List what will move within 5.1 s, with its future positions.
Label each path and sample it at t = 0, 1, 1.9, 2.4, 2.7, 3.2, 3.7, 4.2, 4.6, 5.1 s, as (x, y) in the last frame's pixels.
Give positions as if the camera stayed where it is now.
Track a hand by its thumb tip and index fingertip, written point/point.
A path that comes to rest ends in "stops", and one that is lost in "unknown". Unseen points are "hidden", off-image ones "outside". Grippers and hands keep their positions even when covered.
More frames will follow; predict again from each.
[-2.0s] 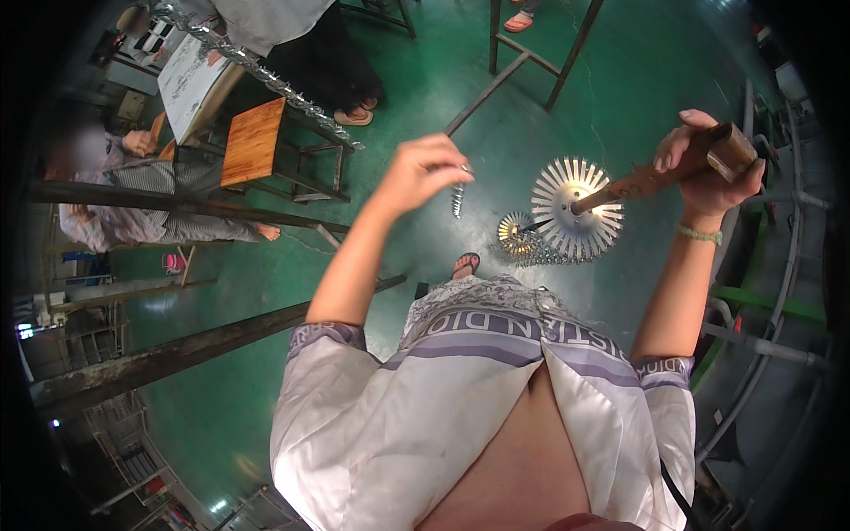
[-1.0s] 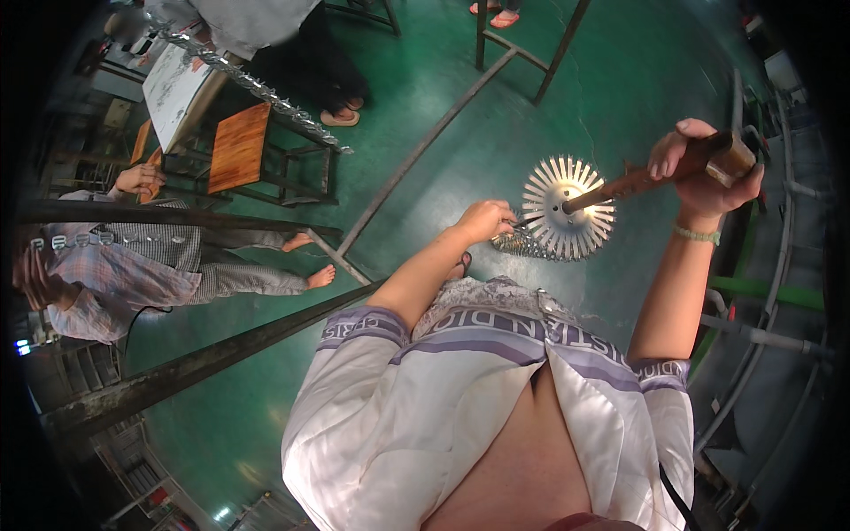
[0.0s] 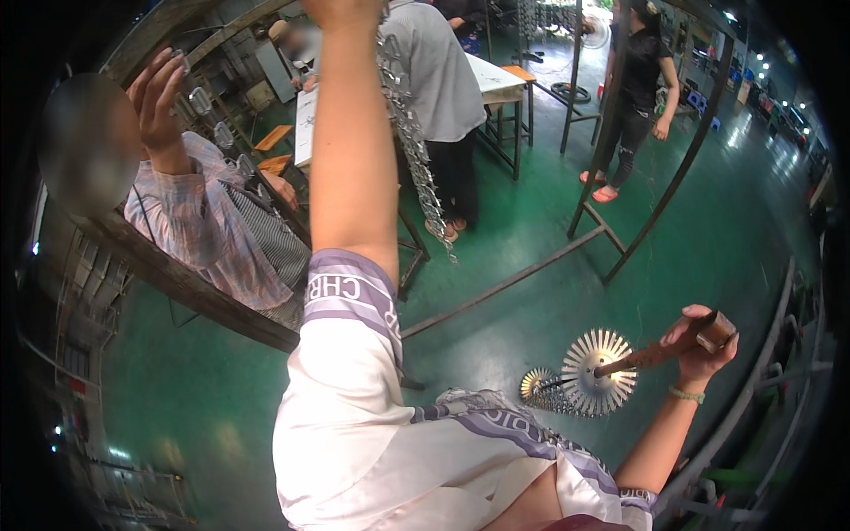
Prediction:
spoked metal plating rack with copper hook handle: (600, 372) (606, 355) (609, 351) (610, 351) (605, 360) (607, 364) (607, 364) (610, 361) (616, 359) (613, 354)
string of silver metal buckles: hidden (515, 317) (550, 385) (546, 382) hidden hidden hidden hidden hidden hidden
string of silver metal buckles: hidden hidden hidden hidden hidden hidden (413, 118) (492, 239) (533, 344) (549, 382)
left hand: outside (523, 296)/(524, 289) (550, 385)/(551, 378) (546, 377)/(551, 372) (521, 219)/(520, 216) outside outside (494, 144)/(485, 144) (544, 334)/(544, 326) (550, 379)/(553, 373)
right hand: (740, 341)/(684, 311) (753, 324)/(692, 299) (762, 324)/(700, 300) (755, 325)/(694, 306) (751, 326)/(695, 309) (751, 321)/(693, 310) (746, 323)/(697, 307) (750, 323)/(699, 302) (757, 324)/(701, 305) (756, 326)/(703, 306)

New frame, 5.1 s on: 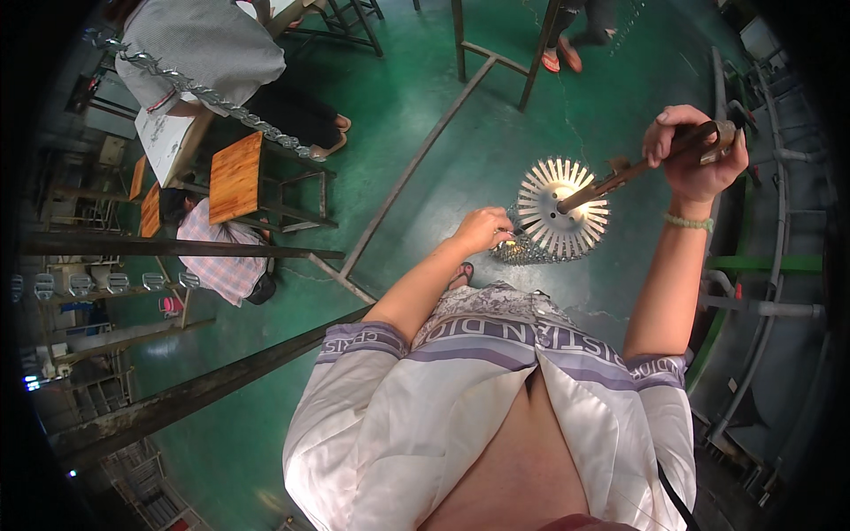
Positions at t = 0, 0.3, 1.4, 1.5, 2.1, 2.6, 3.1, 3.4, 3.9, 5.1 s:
string of silver metal buckles: hidden hidden hidden hidden hidden (182, 96) (179, 105) (182, 109) (408, 189) (514, 243)

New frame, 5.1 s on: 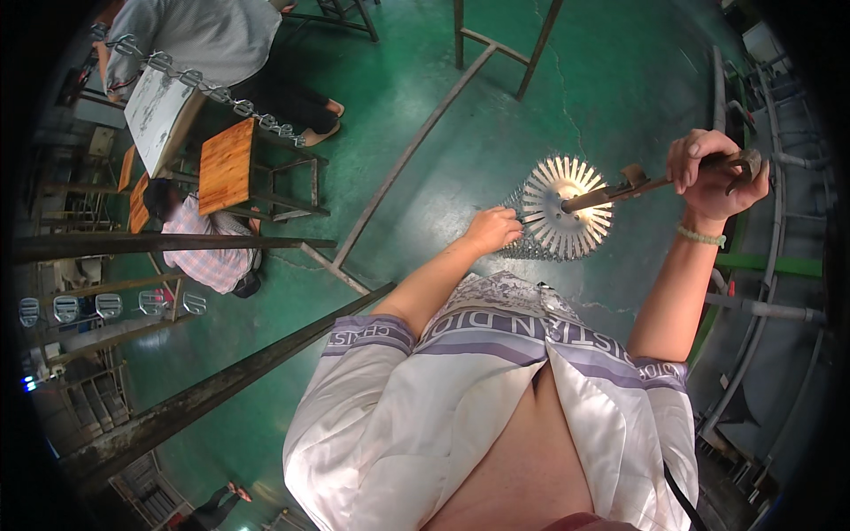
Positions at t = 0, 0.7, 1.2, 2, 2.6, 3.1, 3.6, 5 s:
spoked metal plating rack with copper hook handle: (568, 206) (576, 223) (584, 230) (596, 224) (580, 222) (581, 220) (603, 224) (580, 234)
string of silver metal buckles: hidden hidden (163, 64) (341, 136) (490, 214) (509, 238) (516, 238) hidden
right hand: (775, 177)/(695, 150) (761, 171)/(687, 162) (761, 170)/(688, 162) (757, 163)/(682, 141) (763, 165)/(686, 137) (767, 172)/(688, 140) (759, 171)/(684, 152) (764, 179)/(692, 162)

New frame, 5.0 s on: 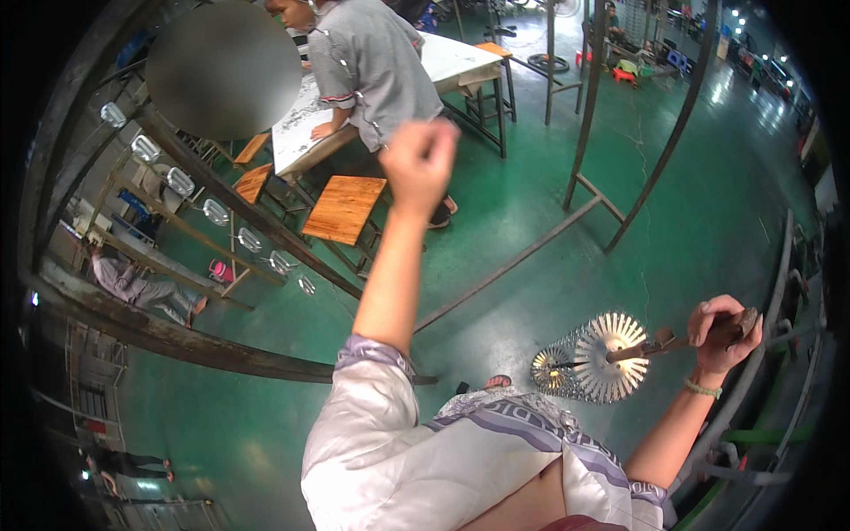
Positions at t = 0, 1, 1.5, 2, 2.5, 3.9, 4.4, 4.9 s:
spoked metal plating rack with copper hook handle: (612, 357) (618, 358) (620, 360) (620, 360) (619, 359) (607, 374) stops
string of silver metal buckles: hidden (362, 124) (389, 146) (500, 287) (545, 345) hidden hidden hidden
string of silver metal buckles: (215, 211) (215, 211) (215, 211) (215, 211) (215, 211) (215, 211) (252, 239) (246, 232)
left hand: (444, 131)/(444, 131) outside (326, 25)/(321, 23) (492, 225)/(490, 220) (555, 344)/(556, 337) (313, 157)/(304, 158) (107, 100)/(99, 121) (120, 112)/(117, 123)

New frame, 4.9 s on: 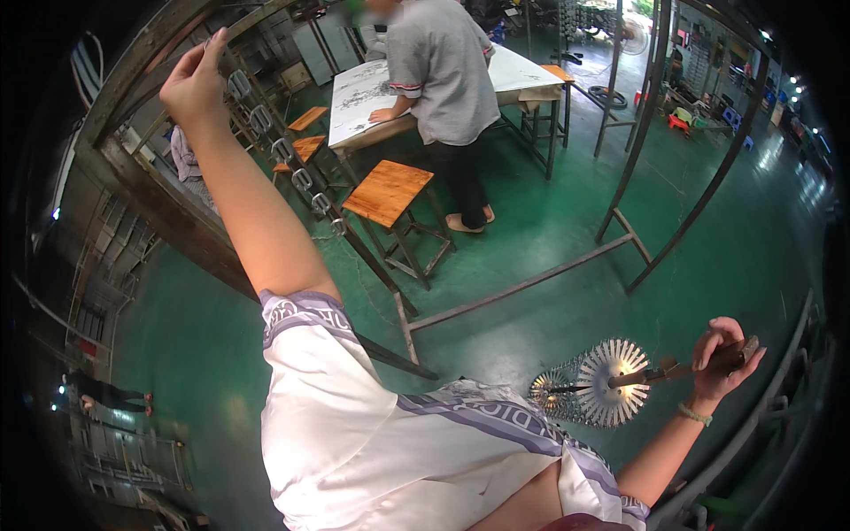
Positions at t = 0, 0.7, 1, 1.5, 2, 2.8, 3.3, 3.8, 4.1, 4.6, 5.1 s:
spoked metal plating rack with copper hook handle: (614, 382) (623, 373) (623, 372) (619, 367) (622, 351) (630, 333) (631, 325) (638, 322) (671, 331) (730, 336) (762, 327)
string of silver metal buckles: (300, 178) (461, 248) (526, 297) (555, 343) (561, 379) (564, 381) (564, 383) hidden hidden hidden hidden
left hand: (221, 33)/(214, 43) (461, 208)/(456, 207) (531, 263)/(530, 257) (558, 340)/(563, 337) (565, 373)/(568, 369) (564, 371)/(569, 369) (567, 373)/(570, 370) (542, 346)/(550, 339) (464, 339)/(461, 333) (506, 374)/(503, 370) (578, 301)/(574, 299)
right hand: (763, 352)/(714, 321) (709, 339)/(717, 329) (713, 343)/(718, 333) (715, 345)/(717, 334) (718, 345)/(721, 332) (721, 349)/(722, 333) (722, 344)/(723, 329) (731, 338)/(730, 323) (763, 340)/(758, 322) (805, 324)/(799, 313) (825, 316)/(823, 310)

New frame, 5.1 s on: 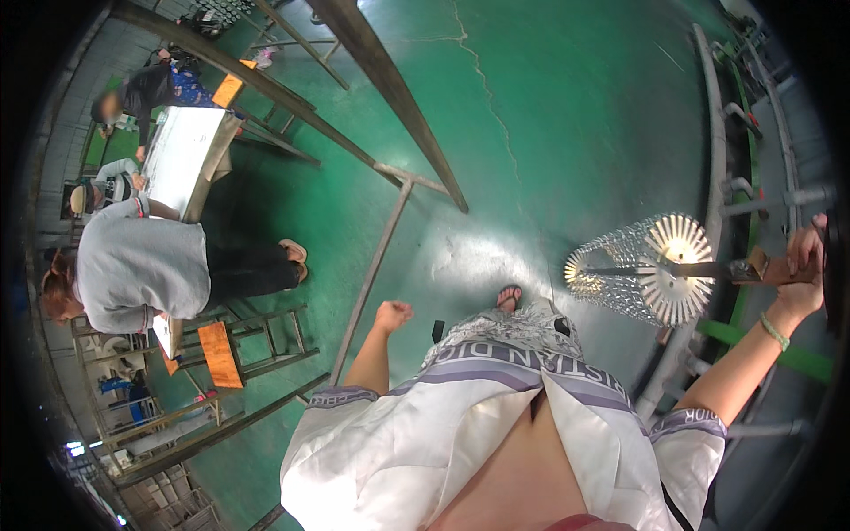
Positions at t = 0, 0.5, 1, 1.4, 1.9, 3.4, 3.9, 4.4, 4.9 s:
spoked metal plating rack with copper hook handle: (676, 269) (683, 117) (613, 8) outside outside outside outside stops
left hand: (411, 313)/(408, 310) (458, 251)/(454, 247) (486, 170)/(484, 175) (430, 72)/(427, 76) (432, 54)/(432, 60) outside outside outside outside

